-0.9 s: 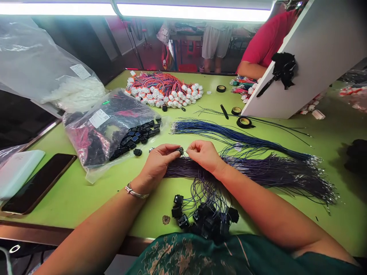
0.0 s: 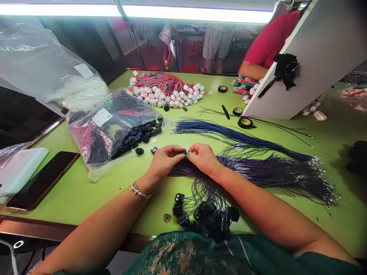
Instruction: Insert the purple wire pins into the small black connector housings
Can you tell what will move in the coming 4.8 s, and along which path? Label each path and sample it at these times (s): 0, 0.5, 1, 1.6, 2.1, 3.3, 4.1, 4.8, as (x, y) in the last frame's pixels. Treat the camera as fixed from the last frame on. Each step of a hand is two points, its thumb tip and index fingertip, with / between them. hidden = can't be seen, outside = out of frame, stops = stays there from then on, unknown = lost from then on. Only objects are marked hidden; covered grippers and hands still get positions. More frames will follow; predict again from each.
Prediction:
purple wire with metal pins: (204, 163) (207, 160) (206, 162) (206, 165) (204, 169) (206, 171) stops
blue wire with metal pins: hidden (228, 132) (210, 136) (218, 147) (210, 161) (209, 162) stops
right hand: (189, 155)/(188, 157) (215, 135)/(216, 132) (181, 135)/(181, 138) (193, 145)/(191, 144) (192, 149)/(191, 156) (190, 153)/(192, 159) (191, 153)/(191, 156) (192, 148)/(194, 152)

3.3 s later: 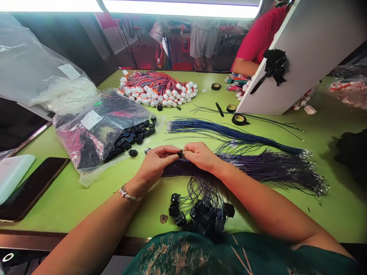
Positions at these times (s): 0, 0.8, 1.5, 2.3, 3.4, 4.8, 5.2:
small black connector housing: (147, 151) (147, 151) (147, 151) (152, 151) (172, 151) stops
left hand: (179, 156)/(178, 151) (179, 155)/(177, 149) (180, 159)/(180, 155) (154, 152)/(156, 150) (172, 151)/(175, 141) (173, 151)/(176, 145) (174, 153)/(175, 146)
right hand: (185, 153)/(186, 159) (185, 152)/(186, 155) (186, 148)/(188, 151) (184, 155)/(184, 158) stops

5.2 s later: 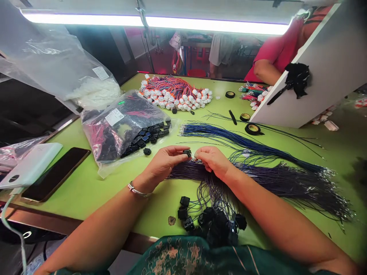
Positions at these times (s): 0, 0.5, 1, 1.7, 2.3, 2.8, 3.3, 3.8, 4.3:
small black connector housing: (188, 153) (189, 154) (190, 154) (192, 156) (191, 156) (192, 159) (196, 178) (187, 156) (192, 153)
purple wire with metal pins: (210, 165) (211, 167) (211, 167) (212, 168) (210, 168) (210, 170) (213, 179) (212, 171) (212, 176)
blue wire with metal pins: hidden hidden hidden hidden hidden hidden (218, 139) (221, 147) (218, 167)
left hand: (189, 156)/(189, 149) (186, 154)/(188, 149) (187, 154)/(188, 149) (191, 158)/(191, 153) (191, 155)/(189, 151) (192, 159)/(192, 154) (198, 180)/(202, 176) (189, 159)/(190, 152) (189, 155)/(188, 149)
right hand: (196, 156)/(195, 160) (197, 157)/(196, 160) (197, 159)/(197, 161) (197, 159)/(197, 162) (196, 157)/(196, 159) (195, 160)/(195, 162) (189, 142)/(187, 143) (195, 140)/(195, 143) (202, 156)/(200, 159)

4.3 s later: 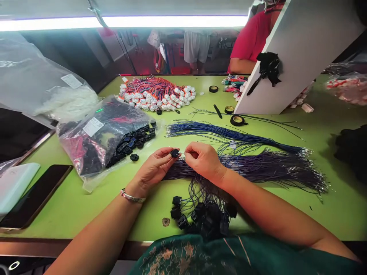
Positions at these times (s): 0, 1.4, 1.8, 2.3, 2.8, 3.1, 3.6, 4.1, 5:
small black connector housing: (175, 154) (179, 157) (179, 157) (180, 158) (216, 224) hidden hidden hidden hidden
small black connector housing: (134, 157) (134, 157) (134, 157) (134, 157) (134, 157) (134, 157) (137, 152) (135, 149) (170, 153)
purple wire with metal pins: (199, 172) (199, 174) (200, 174) (201, 175) (211, 187) hidden hidden hidden hidden
blue wire with metal pins: (205, 163) (203, 165) (203, 165) (202, 166) (214, 186) hidden hidden hidden hidden
purple wire with metal pins: hidden hidden hidden hidden hidden (204, 160) (193, 170) (198, 160) (197, 162)
left hand: (174, 155)/(173, 150) (179, 159)/(178, 154) (179, 159)/(178, 153) (180, 160)/(180, 154) (212, 232)/(223, 228) (171, 170)/(176, 171) (140, 153)/(142, 151) (139, 151)/(139, 149) (170, 153)/(173, 146)
right hand: (188, 154)/(186, 158) (188, 158)/(188, 161) (185, 158)/(185, 161) (185, 159)/(184, 162) (189, 152)/(188, 153) (186, 153)/(187, 155) (169, 166)/(170, 170) (177, 156)/(176, 159) (180, 154)/(181, 159)

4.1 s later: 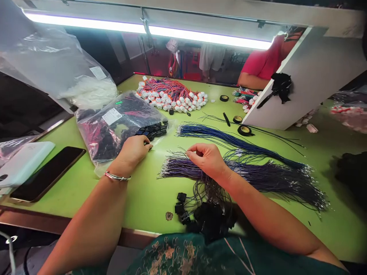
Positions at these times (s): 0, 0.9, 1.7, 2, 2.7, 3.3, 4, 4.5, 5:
small black connector housing: (147, 144) (182, 151) (184, 152) (185, 152) (188, 156) (186, 154) (188, 155) (186, 153) (186, 157)
left hand: (151, 145)/(150, 144) (182, 150)/(185, 145) (183, 153)/(184, 148) (184, 153)/(185, 148) (187, 156)/(187, 152) (186, 153)/(186, 150) (187, 156)/(187, 151) (187, 153)/(185, 149) (188, 157)/(188, 153)
right hand: (189, 154)/(187, 157) (191, 153)/(190, 158) (193, 152)/(194, 157) (194, 154)/(194, 158) (194, 157)/(193, 160) (192, 156)/(191, 158) (192, 157)/(192, 159) (195, 149)/(194, 150) (220, 137)/(218, 139)

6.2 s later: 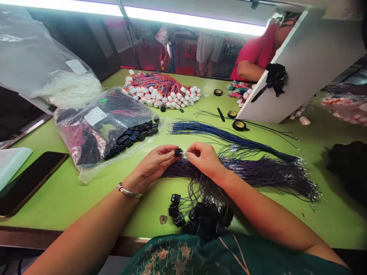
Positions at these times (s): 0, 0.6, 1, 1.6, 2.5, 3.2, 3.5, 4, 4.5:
small black connector housing: (178, 152) (179, 153) (181, 155) (181, 154) (184, 157) (183, 156) (197, 181) hidden hidden
purple wire with metal pins: (201, 170) (200, 170) (201, 172) (202, 172) (203, 174) (202, 173) (210, 179) hidden hidden
blue wire with metal pins: (206, 160) (205, 162) (206, 162) (206, 162) (206, 165) (205, 164) (215, 178) hidden hidden
left hand: (177, 153)/(177, 147) (177, 154)/(178, 148) (180, 157)/(181, 153) (181, 157)/(181, 151) (182, 159)/(182, 154) (182, 158)/(182, 153) (192, 185)/(198, 182) (154, 144)/(159, 143) (153, 138)/(155, 134)
right hand: (189, 154)/(188, 155) (188, 153)/(186, 158) (188, 155)/(188, 159) (189, 155)/(189, 157) (188, 157)/(188, 159) (185, 156)/(187, 159) (195, 143)/(193, 144) (185, 153)/(185, 155) (180, 155)/(179, 157)

